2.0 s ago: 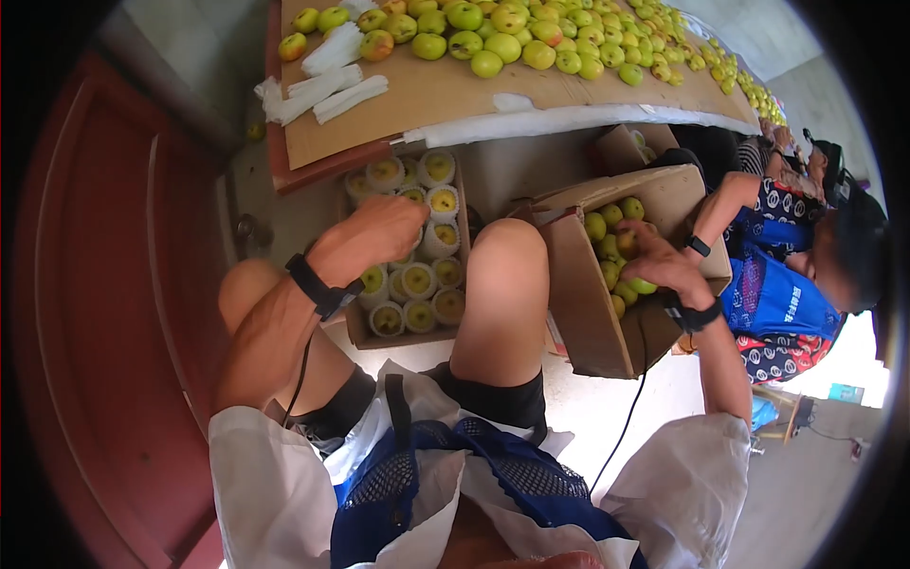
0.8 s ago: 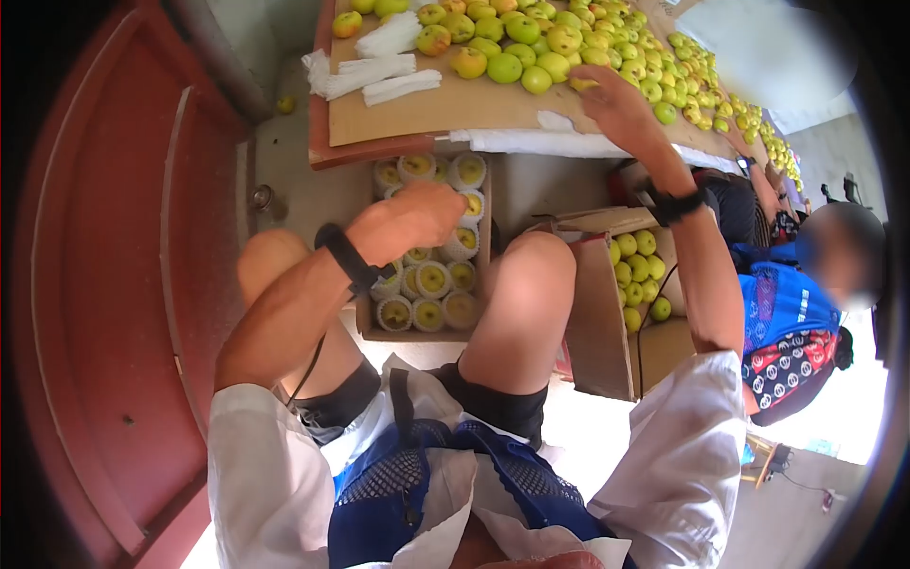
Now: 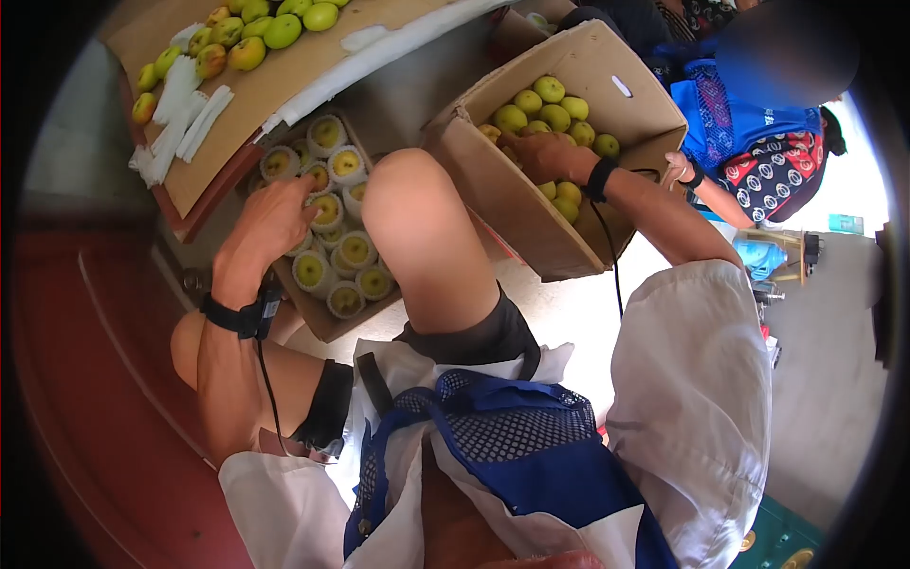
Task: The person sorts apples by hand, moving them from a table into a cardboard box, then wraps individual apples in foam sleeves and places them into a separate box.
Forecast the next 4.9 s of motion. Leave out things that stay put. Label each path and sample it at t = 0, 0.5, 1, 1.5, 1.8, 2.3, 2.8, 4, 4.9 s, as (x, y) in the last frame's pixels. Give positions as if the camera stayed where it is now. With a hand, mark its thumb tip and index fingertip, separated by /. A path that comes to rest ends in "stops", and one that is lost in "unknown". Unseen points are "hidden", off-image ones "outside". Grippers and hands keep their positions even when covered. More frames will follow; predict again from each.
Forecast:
handful of three apples: hidden hidden hidden hidden hidden (527, 155) (570, 106) (384, 12) (376, 11)
left hand: (312, 212)/(312, 191) (315, 205)/(316, 183) (317, 204)/(312, 194) (319, 211)/(314, 198) (316, 212)/(315, 202) (308, 211)/(315, 204) (309, 214)/(318, 209) (307, 212)/(305, 205) (302, 206)/(299, 193)
right hand: (518, 181)/(504, 137) (501, 167)/(483, 125) (497, 168)/(476, 140) (492, 168)/(472, 150) (503, 158)/(482, 147) (508, 165)/(481, 141) (560, 103)/(547, 62) outside outside

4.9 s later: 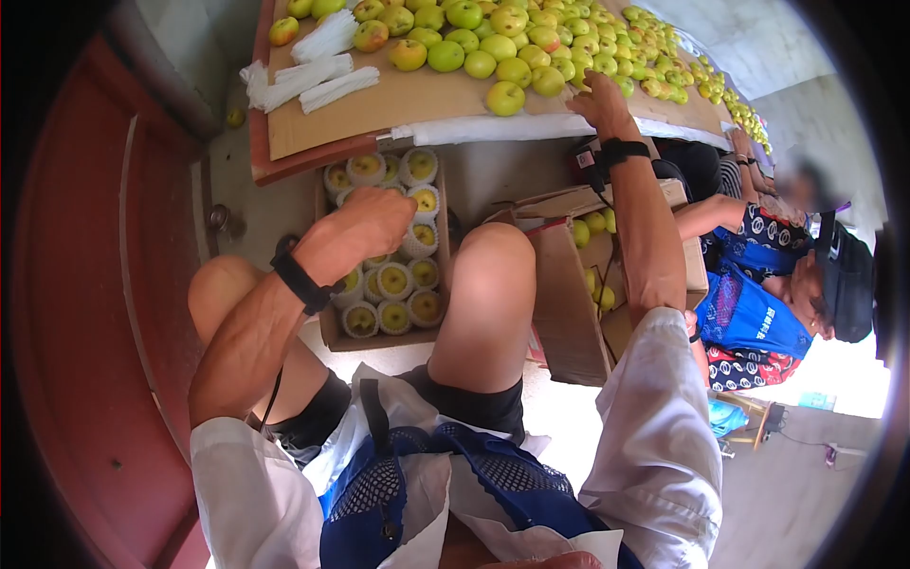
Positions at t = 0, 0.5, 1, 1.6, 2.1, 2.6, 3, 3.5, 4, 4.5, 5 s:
pair of yellow-green apples: hidden hidden hidden hidden (581, 301) (585, 292) (584, 289) (581, 294) (624, 269) (589, 169) (458, 85)
left hand: (396, 231)/(396, 216) (403, 237)/(400, 223) (413, 253)/(427, 229) (410, 251)/(417, 232) (413, 244)/(419, 224) (413, 244)/(419, 225) (411, 247)/(420, 227) (410, 256)/(413, 239) (411, 264)/(413, 248) (406, 260)/(401, 248) (403, 241)/(397, 231)
right hand: (568, 91)/(579, 73) (667, 177)/(655, 164) (597, 274)/(603, 265) (578, 295)/(589, 277) (581, 282)/(584, 279) (575, 277)/(560, 286) (571, 273)/(558, 286) (570, 274)/(554, 280) (630, 255)/(612, 238) (583, 151)/(577, 126) (430, 90)/(456, 53)

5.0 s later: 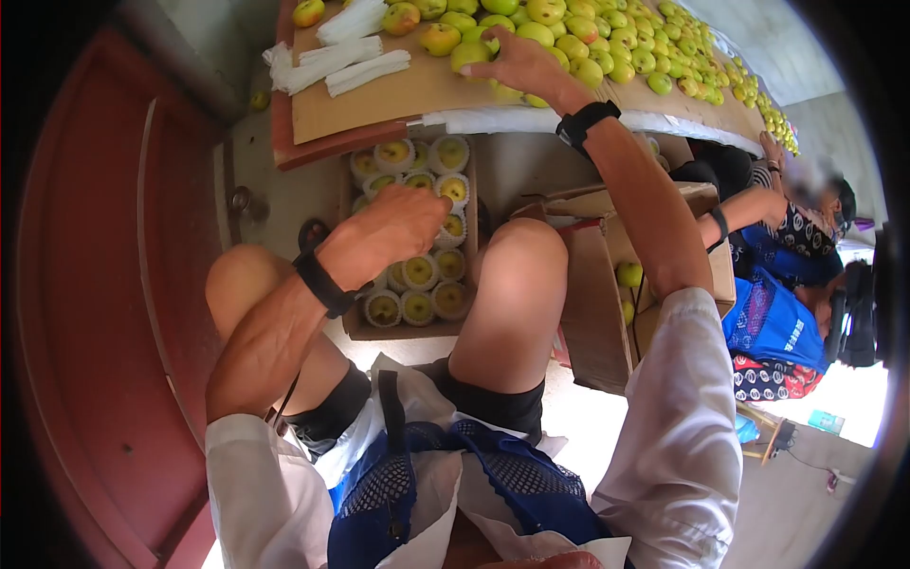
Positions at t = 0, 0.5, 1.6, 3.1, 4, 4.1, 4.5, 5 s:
pair of green apples: hidden hidden hidden (669, 250) (392, 38) (392, 41) (400, 45) (400, 45)
left hand: (433, 230)/(426, 219) (427, 222)/(425, 213) (446, 245)/(454, 223) (432, 235)/(427, 223) (416, 223)/(418, 219) (418, 223)/(417, 216) (422, 223)/(419, 211) (436, 236)/(435, 222)
right hand: (463, 75)/(489, 39) (489, 70)/(504, 35) (633, 285)/(625, 271) (658, 245)/(655, 207) (379, 50)/(393, 12) (378, 50)/(393, 13) (465, 45)/(475, 28) (644, 274)/(638, 271)

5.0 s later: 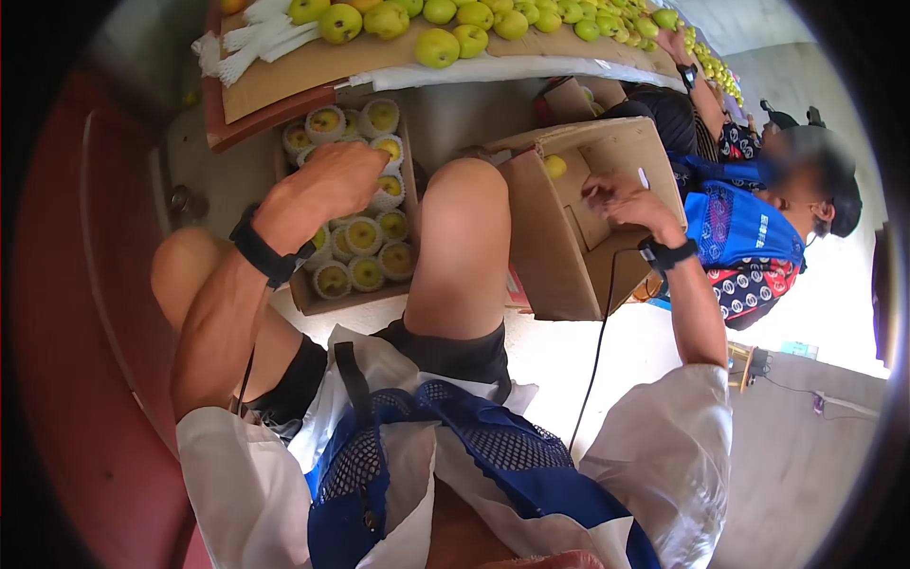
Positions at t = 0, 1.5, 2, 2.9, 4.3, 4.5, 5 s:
yellow apple: hidden hidden (538, 190) (432, 36) (219, 38) (257, 55) (300, 60)
large green apple: hidden hidden (558, 226) (469, 98) outside outside outside
left hand: (371, 185)/(368, 173) (383, 202)/(384, 183) (379, 204)/(376, 187) (381, 55)/(397, 56) (222, 26)/(227, 21) (262, 51)/(258, 40) (305, 65)/(295, 44)
right hand: (590, 202)/(583, 201) (485, 210)/(482, 180) (542, 207)/(539, 183) (444, 57)/(441, 33) outside outside outside

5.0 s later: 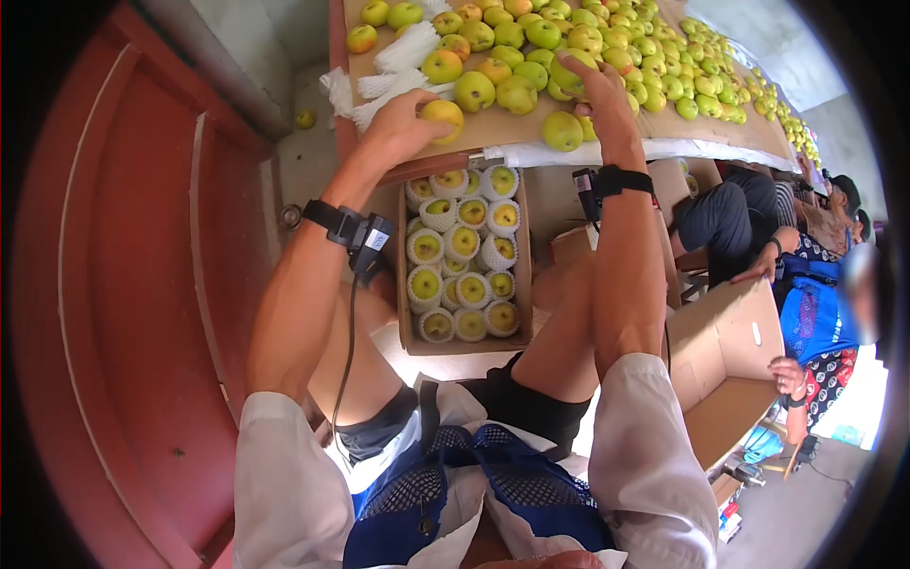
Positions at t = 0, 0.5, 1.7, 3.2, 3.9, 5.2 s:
yellow apple: (441, 121) (436, 121) (433, 123) (421, 99) (396, 166) (391, 128)
white foam net sleeve: hidden hidden hidden hidden (413, 101) (432, 68)
left hand: (447, 129)/(434, 102) (438, 126)/(425, 97) (437, 124)/(427, 102) (405, 82)/(431, 90) (404, 145)/(397, 160) (383, 111)/(377, 109)
right hand: (562, 56)/(576, 64) (546, 79)/(585, 59) (552, 60)/(584, 40) (461, 92)/(461, 76) (419, 95)/(419, 83) (441, 60)/(444, 63)

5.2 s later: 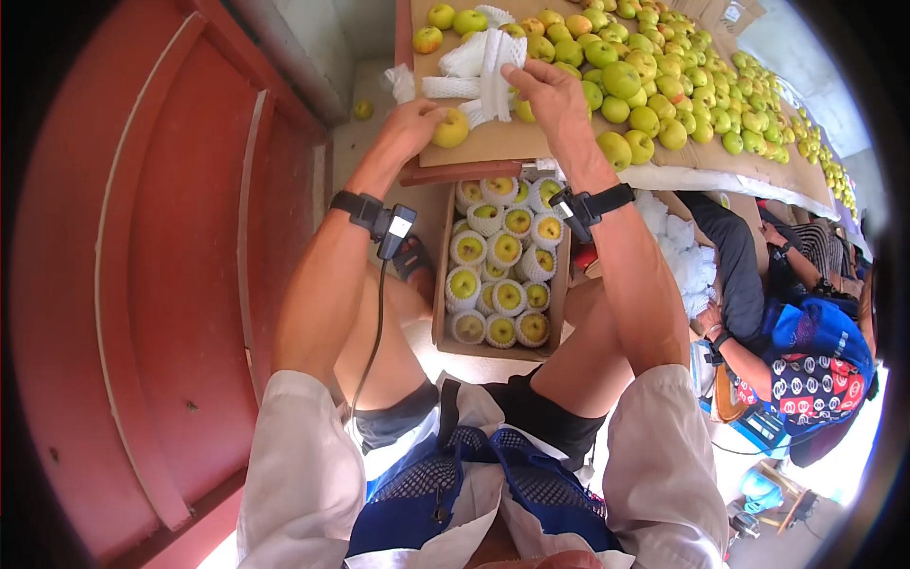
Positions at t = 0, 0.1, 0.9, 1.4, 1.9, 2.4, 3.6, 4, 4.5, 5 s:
white foam net sleeve: (496, 75) (500, 78) (504, 97) (499, 97) (510, 83) (536, 101) (514, 102) (527, 98) stops
left hand: (444, 110)/(438, 108) (443, 108)/(436, 107) (481, 88)/(484, 86) (491, 98)/(490, 89) (477, 102)/(485, 85) (506, 121)/(517, 79) (488, 79)/(507, 76) (502, 100)/(504, 88) (489, 80)/(511, 74) (499, 90)/(514, 86)
right hand: (506, 69)/(508, 73) (508, 73)/(511, 78) (532, 109)/(527, 90) (539, 106)/(550, 91) (547, 84)/(525, 99) (552, 99)/(541, 88) (555, 87)/(536, 90) (575, 80)/(554, 75) (563, 83)/(538, 77) (561, 86)/(538, 83)

